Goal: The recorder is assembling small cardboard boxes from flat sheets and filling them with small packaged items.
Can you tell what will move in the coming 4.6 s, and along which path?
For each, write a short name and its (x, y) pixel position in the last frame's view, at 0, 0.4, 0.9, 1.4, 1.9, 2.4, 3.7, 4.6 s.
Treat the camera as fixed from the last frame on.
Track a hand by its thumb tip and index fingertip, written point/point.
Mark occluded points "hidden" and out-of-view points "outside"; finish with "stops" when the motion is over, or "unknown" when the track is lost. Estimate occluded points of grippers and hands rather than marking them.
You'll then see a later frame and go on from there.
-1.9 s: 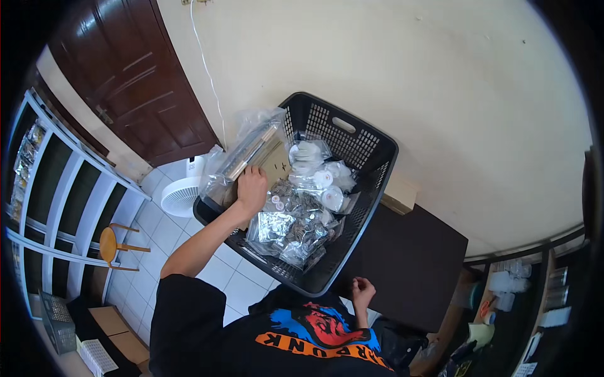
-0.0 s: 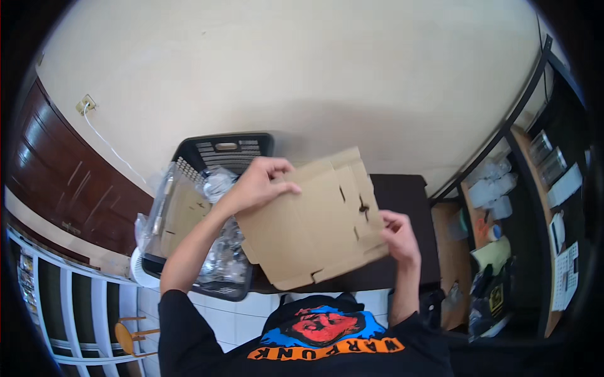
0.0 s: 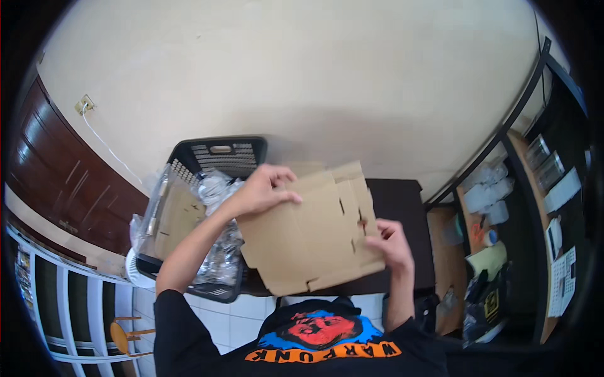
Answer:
flat cardboard box blank: (310, 229) (369, 241) (357, 263) (357, 264) stops
left hand: (296, 196)/(292, 186) (364, 224)/(362, 208) (375, 280)/(379, 255) (376, 278)/(380, 251) (376, 283)/(380, 256) (376, 284)/(380, 256) (383, 281)/(378, 248) unknown
right hand: (366, 239)/(361, 227) (390, 258)/(388, 256) (386, 265)/(390, 261) (375, 283)/(381, 269) (390, 261)/(389, 252) (388, 261)/(386, 251) (389, 278)/(382, 253) (388, 278)/(381, 255)

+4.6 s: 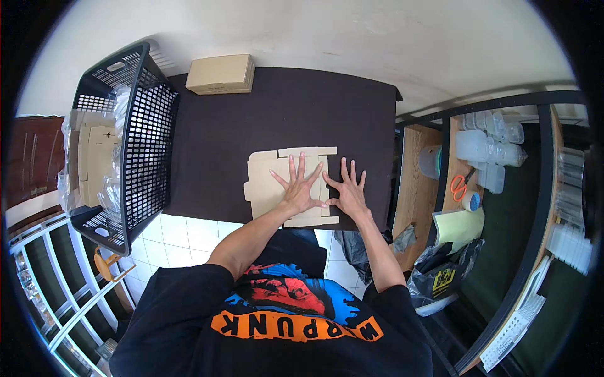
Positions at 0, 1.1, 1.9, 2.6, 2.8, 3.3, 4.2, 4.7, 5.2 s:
right hand: (329, 205)/(323, 174) (323, 173)/(326, 159) (324, 182)/(326, 170) (324, 209)/(329, 197) (324, 213)/(330, 200) (325, 223)/(329, 211) (325, 208)/(328, 198) (327, 221)/(330, 213) (325, 203)/(360, 190)

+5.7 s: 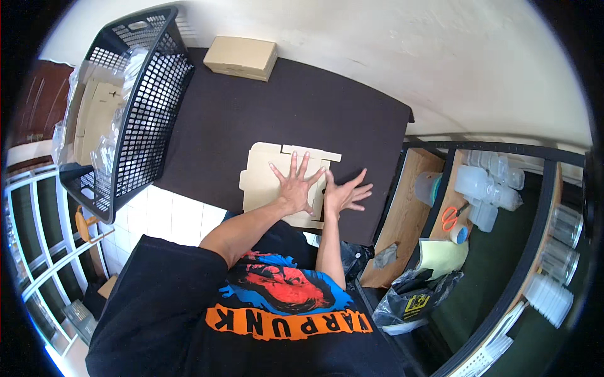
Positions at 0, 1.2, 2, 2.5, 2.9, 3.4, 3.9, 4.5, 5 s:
left hand: (309, 215)/(323, 169) (294, 207)/(307, 165) (288, 210)/(300, 160) (307, 199)/(293, 148) (307, 193)/(294, 145) (271, 208)/(301, 158) (273, 208)/(304, 158) (271, 208)/(308, 165) (270, 209)/(309, 166)
right hand: (327, 175)/(367, 172) (321, 197)/(328, 194) (301, 208)/(311, 195) (308, 212)/(310, 199) (314, 206)/(313, 196) (317, 184)/(321, 164) (315, 190)/(314, 165) (312, 182)/(317, 158) (319, 189)/(327, 166)

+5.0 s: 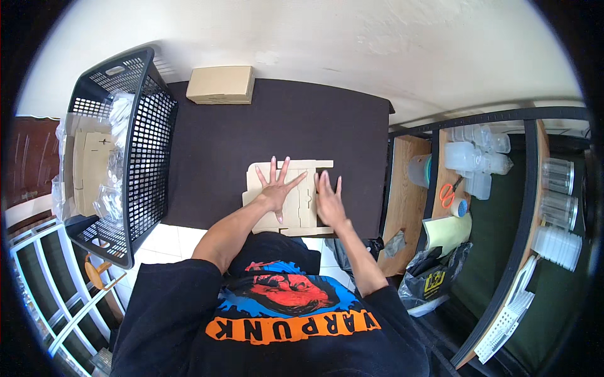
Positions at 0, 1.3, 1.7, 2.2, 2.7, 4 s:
flat cardboard box blank: (282, 197) (283, 194) (282, 196) (284, 194) (286, 198) (301, 189)
left hand: (278, 223)/(306, 175) (277, 220)/(307, 173) (278, 219)/(307, 172) (278, 218)/(307, 171) (279, 217)/(281, 173) (279, 195)/(283, 185)
right hand: (320, 195)/(323, 172) (311, 224)/(341, 185) (314, 228)/(339, 184) (310, 216)/(342, 181) (318, 207)/(352, 186) (294, 209)/(287, 189)

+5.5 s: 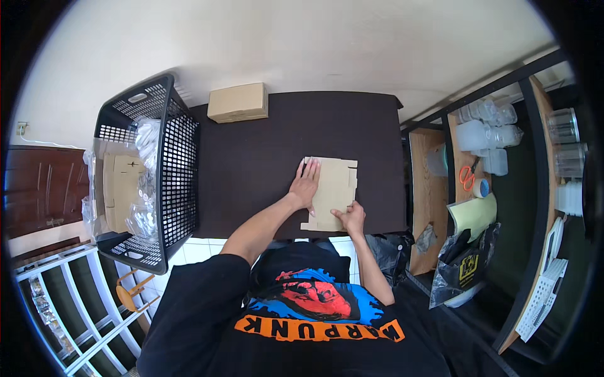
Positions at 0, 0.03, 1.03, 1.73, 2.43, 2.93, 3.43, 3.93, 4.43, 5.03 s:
left hand: (312, 214)/(318, 168) (312, 213)/(318, 168) (317, 231)/(314, 191) (312, 211)/(311, 194) (294, 205)/(291, 191) (295, 203)/(293, 180) (298, 206)/(303, 181) (302, 208)/(304, 180) (312, 217)/(302, 180) (305, 213)/(305, 169)
right hand: (333, 213)/(344, 207) (333, 213)/(344, 207) (317, 227)/(322, 203) (338, 198)/(338, 179) (312, 153)/(309, 150) (315, 161)/(316, 151) (327, 164)/(339, 158) (317, 185)/(328, 184) (319, 184)/(321, 184) (316, 186)/(327, 194)

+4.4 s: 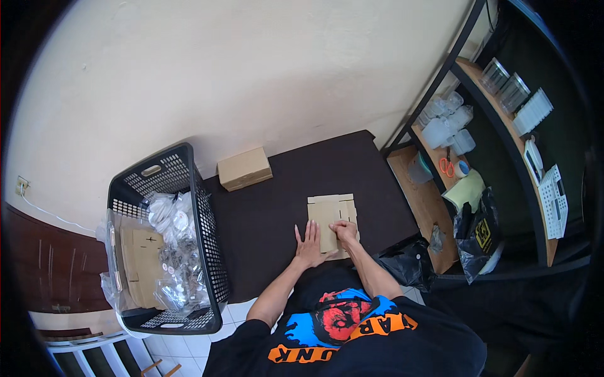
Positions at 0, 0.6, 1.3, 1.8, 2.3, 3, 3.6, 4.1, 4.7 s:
left hand: (334, 253)/(314, 224) (326, 253)/(314, 215) (325, 256)/(312, 209) (325, 258)/(312, 209) (321, 256)/(313, 207) (314, 258)/(314, 208) (311, 259)/(314, 211) unknown
right hand: (328, 225)/(331, 225) (327, 226)/(340, 229) (321, 212)/(331, 219) (328, 229)/(340, 235) (329, 246)/(342, 254) (320, 257)/(336, 259) (322, 227)/(334, 237) (319, 207)/(326, 218) (331, 204)/(331, 213)

